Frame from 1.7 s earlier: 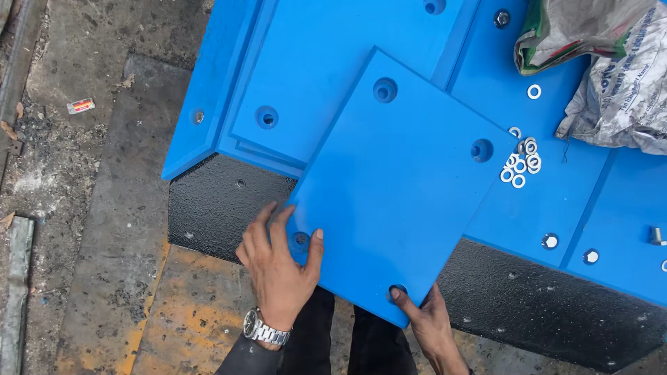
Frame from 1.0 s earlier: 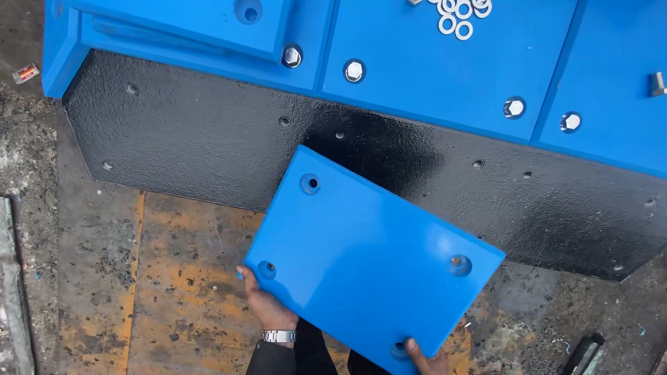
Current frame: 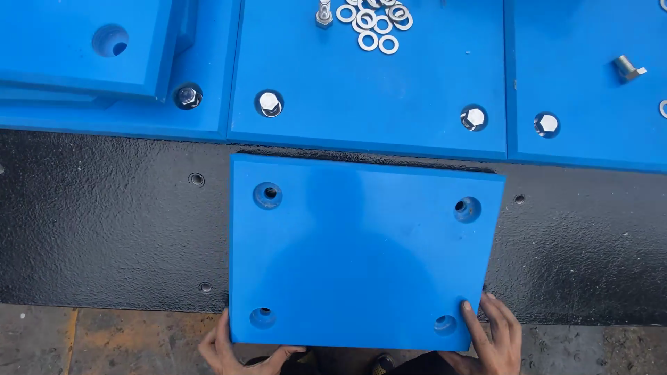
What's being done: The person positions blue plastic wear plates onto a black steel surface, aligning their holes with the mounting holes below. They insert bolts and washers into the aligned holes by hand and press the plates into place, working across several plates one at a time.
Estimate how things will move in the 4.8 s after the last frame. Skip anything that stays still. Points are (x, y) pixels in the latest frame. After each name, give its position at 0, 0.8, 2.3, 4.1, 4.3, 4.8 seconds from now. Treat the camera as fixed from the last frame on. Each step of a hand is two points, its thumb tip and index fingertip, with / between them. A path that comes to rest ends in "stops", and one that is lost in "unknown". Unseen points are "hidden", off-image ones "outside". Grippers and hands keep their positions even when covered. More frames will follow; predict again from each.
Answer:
blue plastic plate with four holes: (360, 253) (395, 209) (359, 239) (332, 236) (330, 232) (332, 229)
left hand: (296, 338)/(230, 305) (293, 289)/(276, 278) (297, 302)/(245, 271) (268, 296)/(225, 282) (268, 300)/(220, 279) (274, 302)/(222, 282)
right hand: (436, 344)/(467, 298) (497, 256)/(509, 241) (425, 305)/(468, 298) (417, 320)/(452, 306) (414, 319)/(450, 307) (413, 314)/(450, 304)

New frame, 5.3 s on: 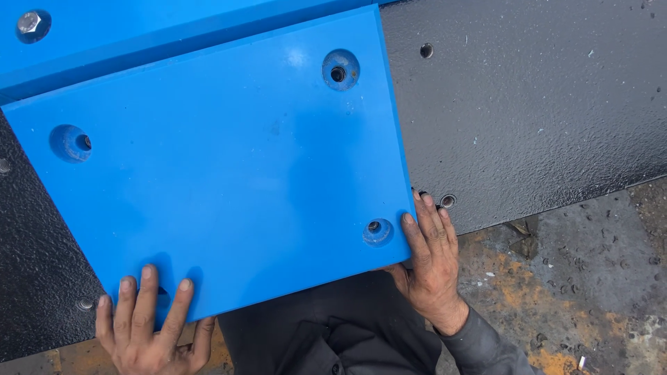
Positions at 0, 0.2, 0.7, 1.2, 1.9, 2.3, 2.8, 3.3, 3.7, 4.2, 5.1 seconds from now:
blue plastic plate with four holes: (227, 172) (230, 168) (235, 174) (233, 200) stops
steel hex bolt: hidden hidden hidden outside outside outside outside (42, 50) (56, 71) (92, 128) (111, 108)
left hand: (209, 313)/(174, 283) (231, 314)/(226, 279) (317, 286)/(300, 233) (319, 293)/(302, 237) (317, 299)/(304, 237) (325, 296)/(313, 235) (320, 302)/(307, 242) (319, 302)/(308, 244) (323, 303)/(311, 245) (326, 298)/(315, 240) (323, 296)/(313, 237)
right hand: (377, 260)/(408, 218) (378, 257)/(407, 217) (378, 257)/(408, 217) (341, 84)/(351, 68) outside (80, 147)/(74, 127) outside (38, 61)/outside (72, 109)/(37, 98) (81, 133)/(54, 116) (107, 131)/(126, 95)

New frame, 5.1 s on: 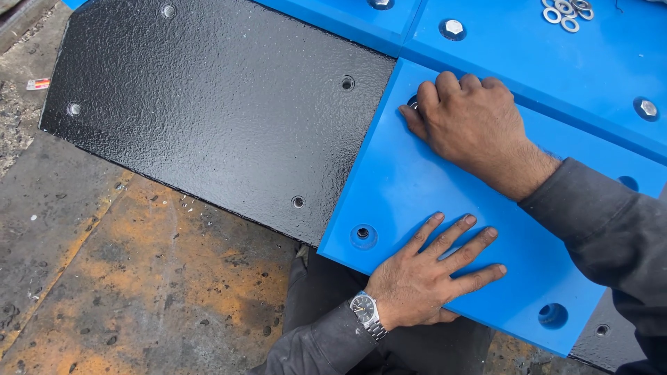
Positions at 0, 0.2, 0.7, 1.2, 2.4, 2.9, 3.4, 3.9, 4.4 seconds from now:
right hand: (410, 116)/(442, 104) (406, 119)/(438, 103) (408, 116)/(443, 103) (405, 114)/(441, 99) (426, 131)/(424, 109) (411, 113)/(434, 98) (413, 115)/(440, 99) (416, 122)/(439, 99) (410, 115)/(439, 95)

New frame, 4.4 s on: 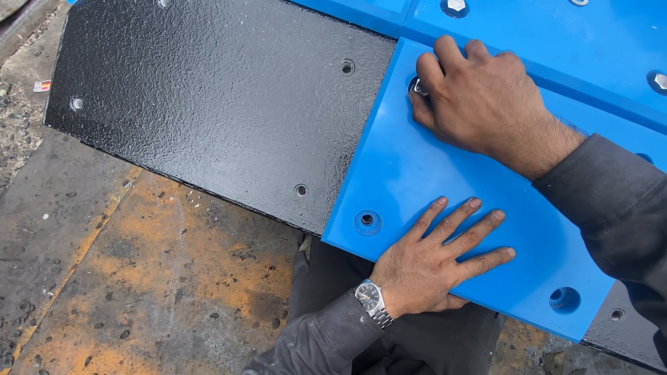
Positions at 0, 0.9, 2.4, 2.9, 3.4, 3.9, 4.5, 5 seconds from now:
steel hex bolt: (420, 86) (424, 83) (448, 66) stops
handful of steel hex bolts: hidden hidden hidden hidden hidden outside (598, 23) (598, 23)
left hand: (462, 318)/(515, 255) (460, 315)/(513, 255) (483, 292)/(507, 256) (482, 286)/(505, 255) (487, 287)/(505, 246) (488, 294)/(505, 245) (469, 308)/(513, 240) (483, 302)/(526, 236)
right hand: (413, 94)/(443, 72) (419, 97)/(443, 72) outside outside outside outside outside unknown

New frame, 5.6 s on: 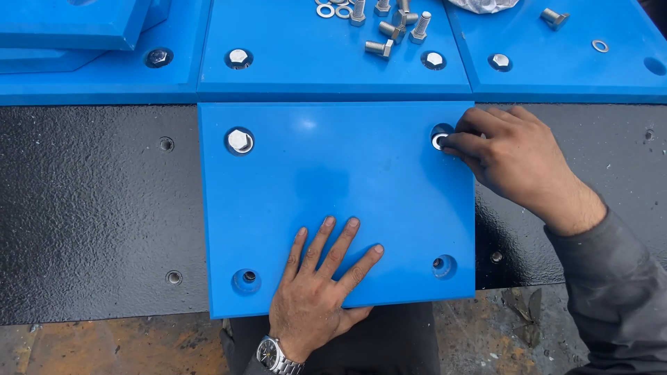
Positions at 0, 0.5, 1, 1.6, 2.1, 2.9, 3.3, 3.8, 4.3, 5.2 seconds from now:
steel hex bolt: (420, 27) (437, 30) (458, 136) (449, 135) (448, 122) hidden hidden (448, 131) hidden hidden
steel washer: hidden hidden hidden hidden hidden hidden hidden hidden (327, 2) (255, 271)
left hand: (375, 319)/(380, 254) (378, 321)/(383, 254) (378, 319)/(385, 251) (379, 319)/(386, 251) (379, 315)/(385, 249) (381, 317)/(386, 250) (381, 315)/(386, 250) (381, 314)/(385, 250) (381, 314)/(385, 249) (390, 296)/(396, 255)
right hand: (452, 154)/(450, 140) (434, 41)/(443, 27) (465, 150)/(459, 120) (454, 151)/(453, 131) (443, 133)/(474, 129) (444, 129)/(474, 129) (448, 130)/(478, 137) (406, 63)/(423, 53) (339, 10)/outside (291, 281)/(263, 267)

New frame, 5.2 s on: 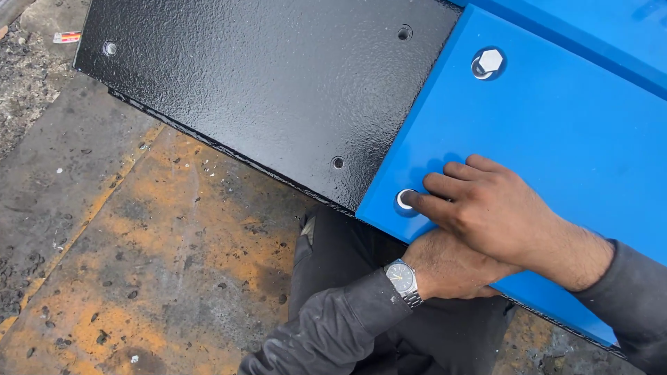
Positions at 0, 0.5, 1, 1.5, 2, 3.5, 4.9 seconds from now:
steel hex bolt: hidden (438, 210) (420, 200) (419, 206) (416, 207) (416, 203) (417, 210)
left hand: (496, 295)/(535, 257) (493, 292)/(511, 256) (534, 279)/(563, 240) (539, 288)/(561, 244) (530, 280)/(558, 245) (537, 281)/(558, 234) (527, 302)/(547, 225)
right hand: (434, 225)/(412, 199) (434, 233)/(425, 204) (429, 232)/(409, 207) (426, 238)/(421, 209) (432, 230)/(419, 207) (435, 235)/(412, 210) (420, 235)/(428, 202)

